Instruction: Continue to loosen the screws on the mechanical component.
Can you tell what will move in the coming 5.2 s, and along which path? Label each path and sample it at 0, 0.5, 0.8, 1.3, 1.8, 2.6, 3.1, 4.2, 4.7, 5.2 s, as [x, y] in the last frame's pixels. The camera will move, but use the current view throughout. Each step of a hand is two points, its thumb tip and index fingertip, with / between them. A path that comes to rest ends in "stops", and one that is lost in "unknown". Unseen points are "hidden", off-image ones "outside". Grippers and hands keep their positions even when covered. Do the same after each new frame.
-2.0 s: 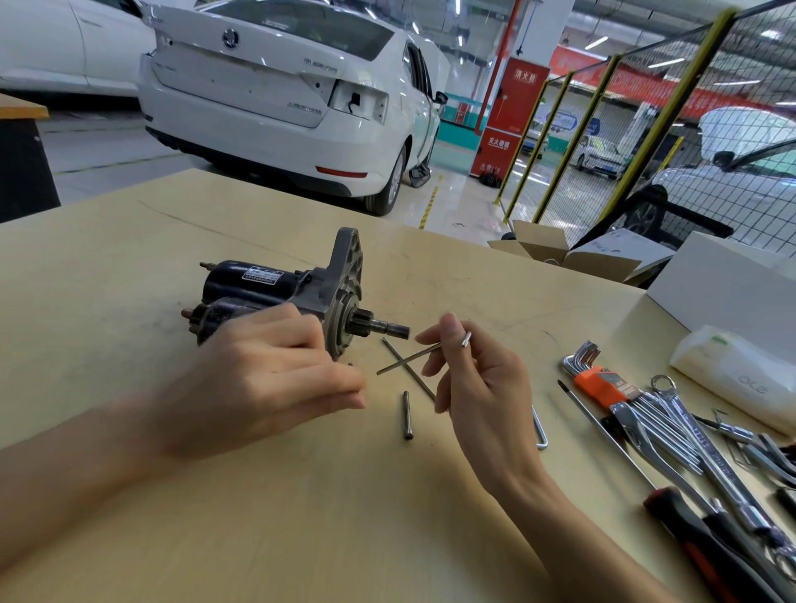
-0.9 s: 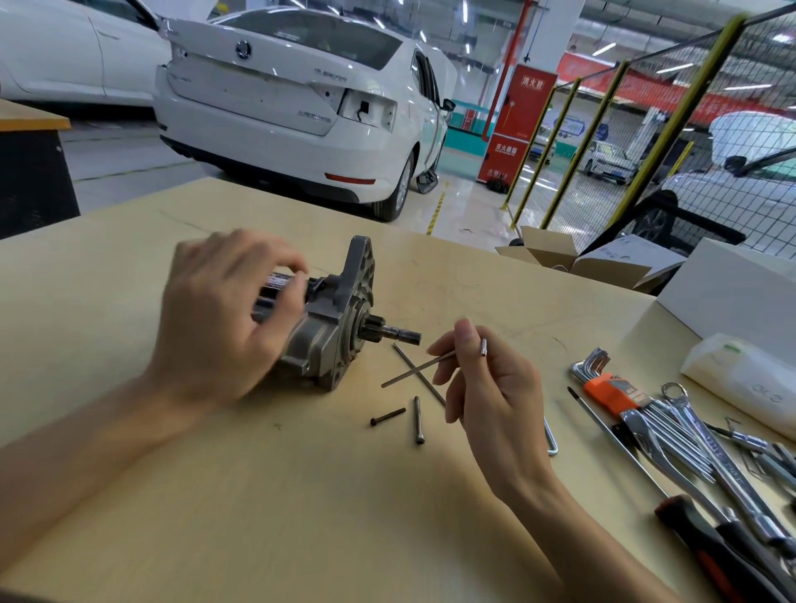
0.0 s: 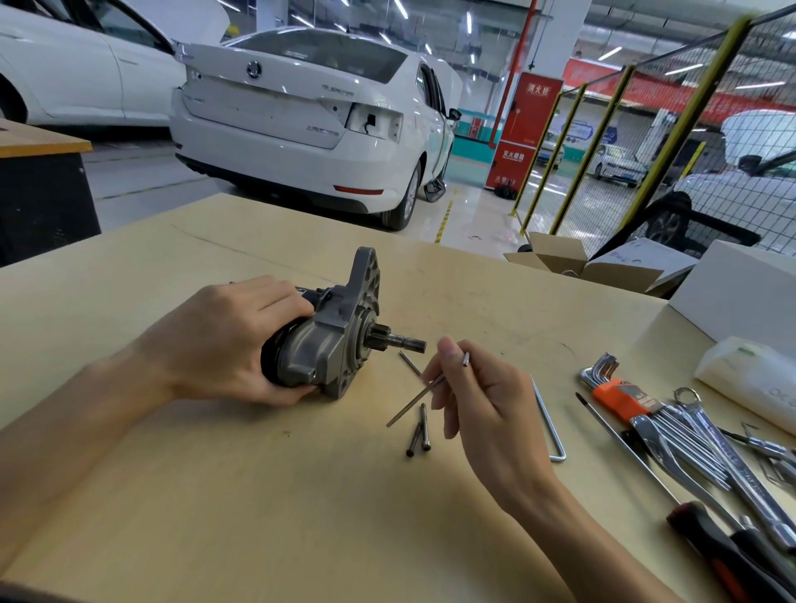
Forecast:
black and grey starter motor: [311, 333] [305, 321] [290, 329] [292, 306] [284, 304] [291, 321] [284, 319] [284, 322] [272, 310] [273, 308]
thin silver hex key: [427, 390] [455, 397] [447, 397] [435, 360] [370, 323] [418, 385] [403, 360] stops
medium silver hex key: [414, 368] [414, 368] [414, 368] [414, 368] [414, 368] [414, 368] [432, 374] [375, 355] [388, 349] [399, 351]
left hand: [311, 386]/[306, 323] [274, 382]/[297, 302] [243, 372]/[279, 296] [306, 284]/[310, 267] [320, 230]/[312, 256] [328, 248]/[315, 256] [341, 267]/[322, 252] [339, 262]/[339, 246] [393, 347]/[372, 336] [390, 342]/[363, 335]
right hand: [447, 341]/[424, 385] [444, 343]/[423, 389] [436, 345]/[416, 391] [442, 339]/[412, 365] [427, 341]/[403, 343] [455, 374]/[451, 373] [438, 381]/[447, 396] [421, 366]/[413, 370] [426, 356]/[414, 347] [432, 351]/[450, 387]

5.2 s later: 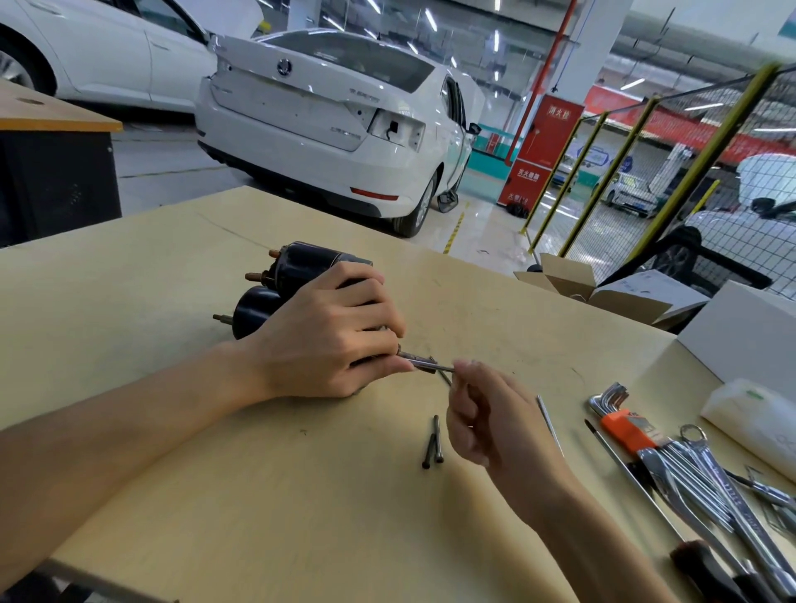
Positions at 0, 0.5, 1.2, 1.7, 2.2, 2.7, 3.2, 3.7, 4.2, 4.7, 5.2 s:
medium silver hex key: [432, 366] [434, 368] [417, 363] [404, 359] [415, 358] [435, 368] [435, 372] [433, 364] [437, 365] [436, 368] [442, 364]
right hand: [453, 366]/[469, 404] [454, 367]/[452, 400] [453, 361]/[427, 390] [454, 365]/[434, 388] [463, 370]/[440, 405] [457, 381]/[430, 375] [473, 353]/[444, 406] [458, 393]/[433, 405] [454, 374]/[442, 368] [461, 361]/[443, 410] [459, 381]/[428, 384]

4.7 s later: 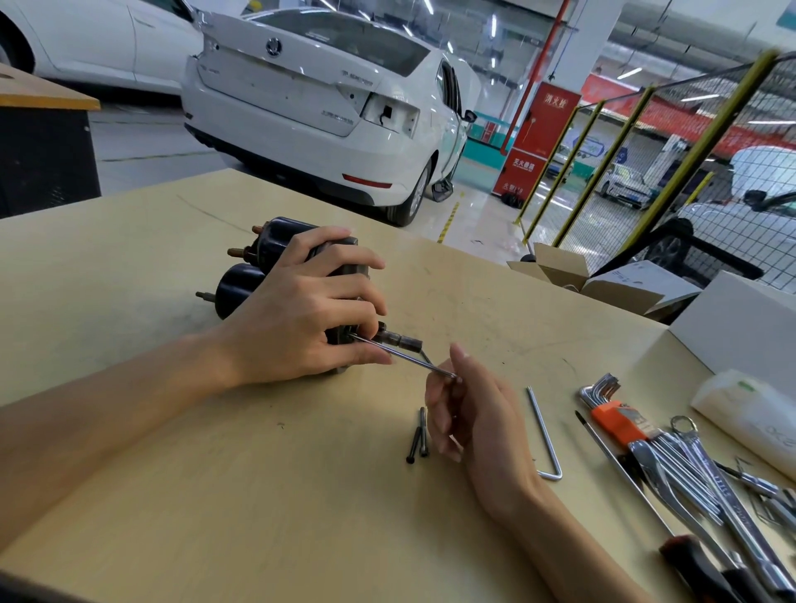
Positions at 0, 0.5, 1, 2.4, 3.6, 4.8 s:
right hand: [446, 351]/[427, 403] [445, 371]/[412, 375] [465, 341]/[427, 396] [467, 342]/[432, 392] [458, 370]/[422, 368] [456, 380]/[420, 382]

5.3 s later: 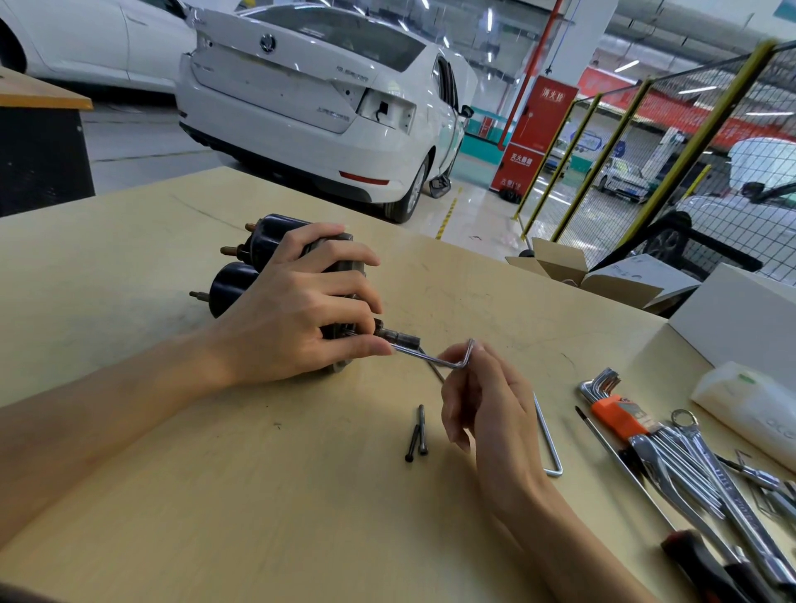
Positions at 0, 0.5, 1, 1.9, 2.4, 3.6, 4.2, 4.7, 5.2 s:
right hand: [468, 346]/[434, 369] [454, 366]/[446, 404] [452, 378]/[421, 393] [460, 346]/[438, 394] [455, 378]/[435, 389] [466, 349]/[427, 388] [451, 366]/[425, 398] [450, 367]/[412, 375] [454, 365]/[418, 360]

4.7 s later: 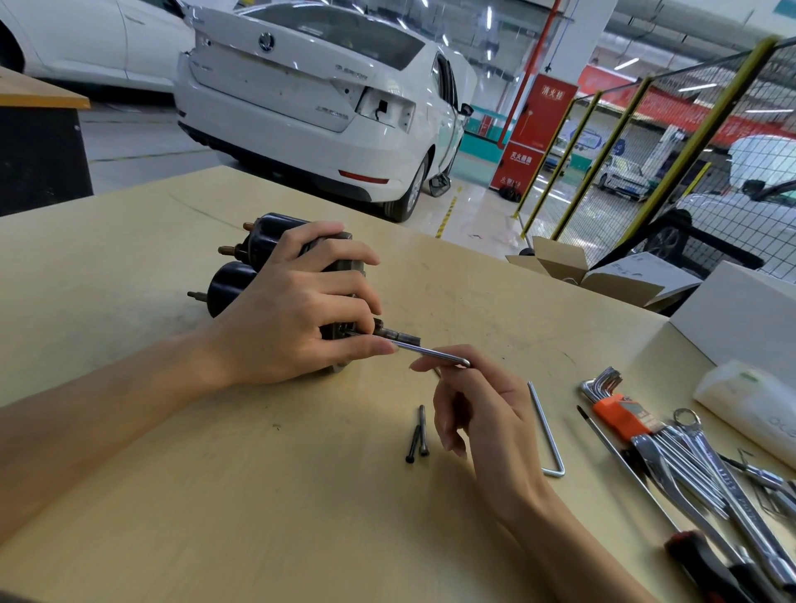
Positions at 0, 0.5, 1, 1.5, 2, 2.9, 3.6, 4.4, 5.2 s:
right hand: [451, 367]/[413, 375] [455, 364]/[418, 360] [459, 340]/[436, 380] [478, 335]/[435, 396] [455, 362]/[434, 401] [448, 368]/[436, 366] [475, 338]/[447, 390] [477, 330]/[431, 397] [465, 383]/[421, 389]

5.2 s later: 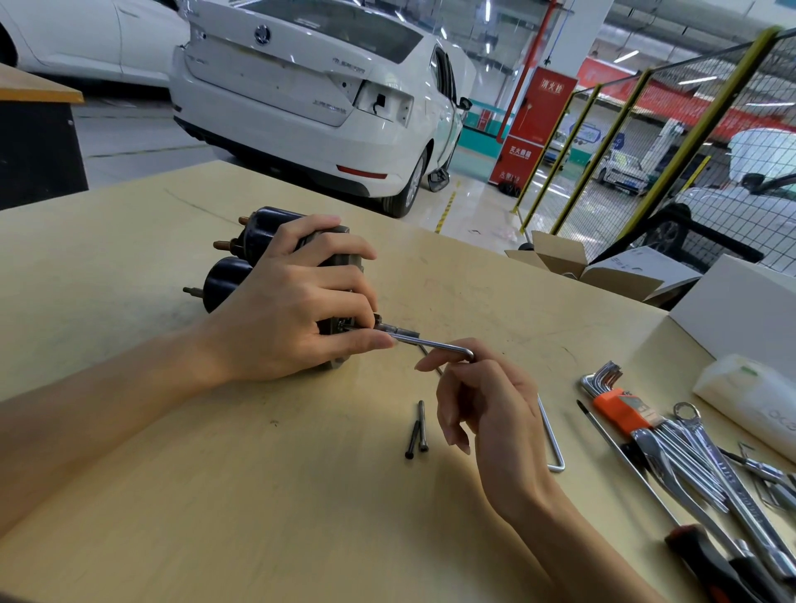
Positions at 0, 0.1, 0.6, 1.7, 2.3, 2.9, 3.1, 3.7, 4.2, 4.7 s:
right hand: [464, 377]/[420, 383] [463, 376]/[419, 379] [462, 357]/[435, 347] [484, 330]/[424, 394] [457, 370]/[422, 392] [457, 358]/[422, 346] [456, 352]/[433, 339] [464, 342]/[431, 352] [476, 333]/[430, 357] [470, 331]/[429, 386]

